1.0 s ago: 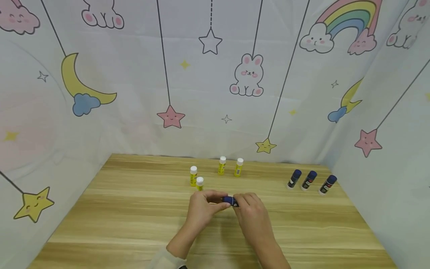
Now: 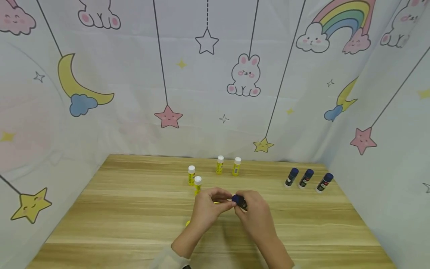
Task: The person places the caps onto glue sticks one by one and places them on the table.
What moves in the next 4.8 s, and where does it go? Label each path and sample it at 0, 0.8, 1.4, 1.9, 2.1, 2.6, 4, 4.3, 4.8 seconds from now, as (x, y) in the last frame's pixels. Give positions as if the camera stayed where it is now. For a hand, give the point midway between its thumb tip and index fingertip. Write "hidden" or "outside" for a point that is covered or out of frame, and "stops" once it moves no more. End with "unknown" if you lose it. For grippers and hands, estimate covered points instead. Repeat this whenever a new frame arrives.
dark blue glue stick: (240, 202) (266, 196) (279, 185) (282, 179) (281, 175) (281, 176) hidden (282, 174) (282, 174)
left hand: (230, 198) (211, 195) (195, 193) (188, 193) (186, 193) (188, 190) (195, 186) stops
right hand: (232, 199) (260, 189) (274, 178) (276, 171) (276, 168) (277, 167) (271, 171) (264, 180) (253, 190)

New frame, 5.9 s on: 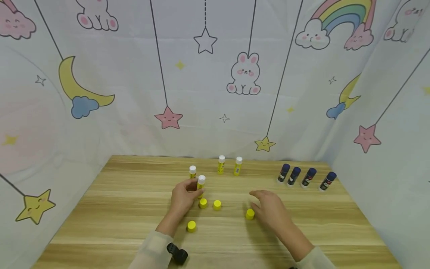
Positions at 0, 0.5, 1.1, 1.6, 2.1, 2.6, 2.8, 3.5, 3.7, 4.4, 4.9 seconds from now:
yellow glue stick: (200, 185) (203, 185) (203, 185) (203, 188) (201, 188) (202, 189) (202, 189) (205, 189) (206, 189) (207, 192) (210, 193)
yellow cap: (250, 214) (250, 214) (249, 212) (249, 213) (245, 210) (242, 207) (241, 206) (238, 201) (238, 199) (231, 195) (227, 191)
left hand: (199, 183) (202, 184) (204, 185) (203, 188) (201, 188) (202, 188) (202, 188) (205, 189) (205, 189) stops
right hand: (246, 197) (242, 205) (242, 211) (243, 213) (239, 209) (235, 206) (234, 205) (234, 199) (234, 197) (227, 193) (222, 189)

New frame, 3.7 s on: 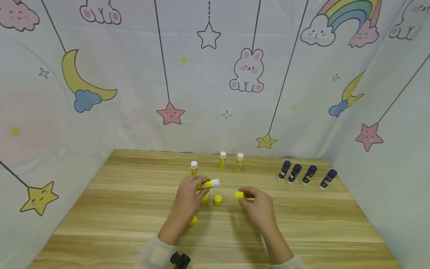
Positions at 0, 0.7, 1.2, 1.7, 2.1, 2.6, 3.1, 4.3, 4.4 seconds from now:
yellow glue stick: (207, 185) (208, 188) (211, 189) (212, 188) (212, 189) (213, 189) (214, 189) (216, 192) (216, 192)
yellow cap: (239, 195) (232, 191) (228, 187) (226, 187) (225, 188) stops
right hand: (235, 193) (228, 189) (224, 185) (222, 186) (221, 186) stops

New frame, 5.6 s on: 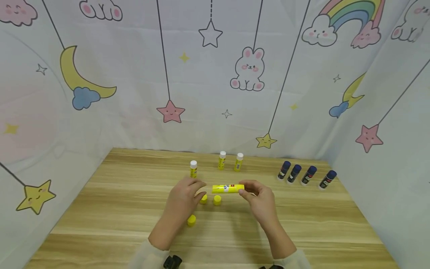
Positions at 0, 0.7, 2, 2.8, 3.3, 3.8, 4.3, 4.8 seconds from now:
yellow glue stick: (226, 189) (246, 187) (266, 178) (268, 174) (270, 172) stops
yellow cap: (240, 188) (258, 184) (269, 169) (270, 166) hidden hidden hidden (275, 163)
left hand: (203, 189) (192, 184) (186, 176) (188, 174) (189, 173) (191, 171) stops
right hand: (235, 185) (253, 181) (263, 169) (266, 164) (268, 163) (268, 163) (262, 168) (257, 173)

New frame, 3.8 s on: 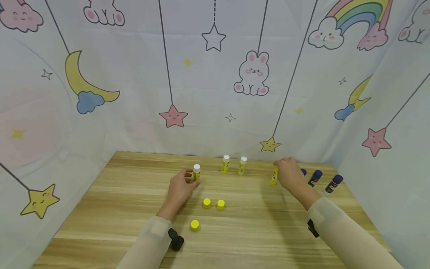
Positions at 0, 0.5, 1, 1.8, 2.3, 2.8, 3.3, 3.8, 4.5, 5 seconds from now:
yellow glue stick: (196, 173) (196, 173) (197, 173) (197, 173) (196, 174) (191, 178) (189, 181) (189, 185) (192, 189) (196, 190)
left hand: (194, 175) (194, 174) (196, 173) (196, 173) (195, 174) (190, 178) (188, 182) (188, 185) (192, 188) (196, 189)
right hand: (273, 166) (266, 172) (262, 177) (259, 178) (254, 180) (245, 184) (232, 186) (219, 194) (213, 204) (214, 204)

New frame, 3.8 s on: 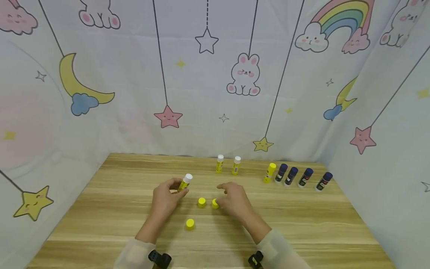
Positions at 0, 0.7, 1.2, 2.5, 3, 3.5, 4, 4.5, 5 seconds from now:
yellow glue stick: (184, 184) (187, 188) (191, 188) (195, 190) (199, 188) (203, 190) (205, 190) (207, 191) (208, 191)
yellow cap: (215, 203) (215, 202) (215, 203) (221, 191) stops
left hand: (183, 184) (187, 187) (191, 188) (193, 190) (195, 188) (199, 189) (200, 190) (202, 190) (203, 190)
right hand: (213, 193) (208, 202) (209, 203) (217, 188) stops

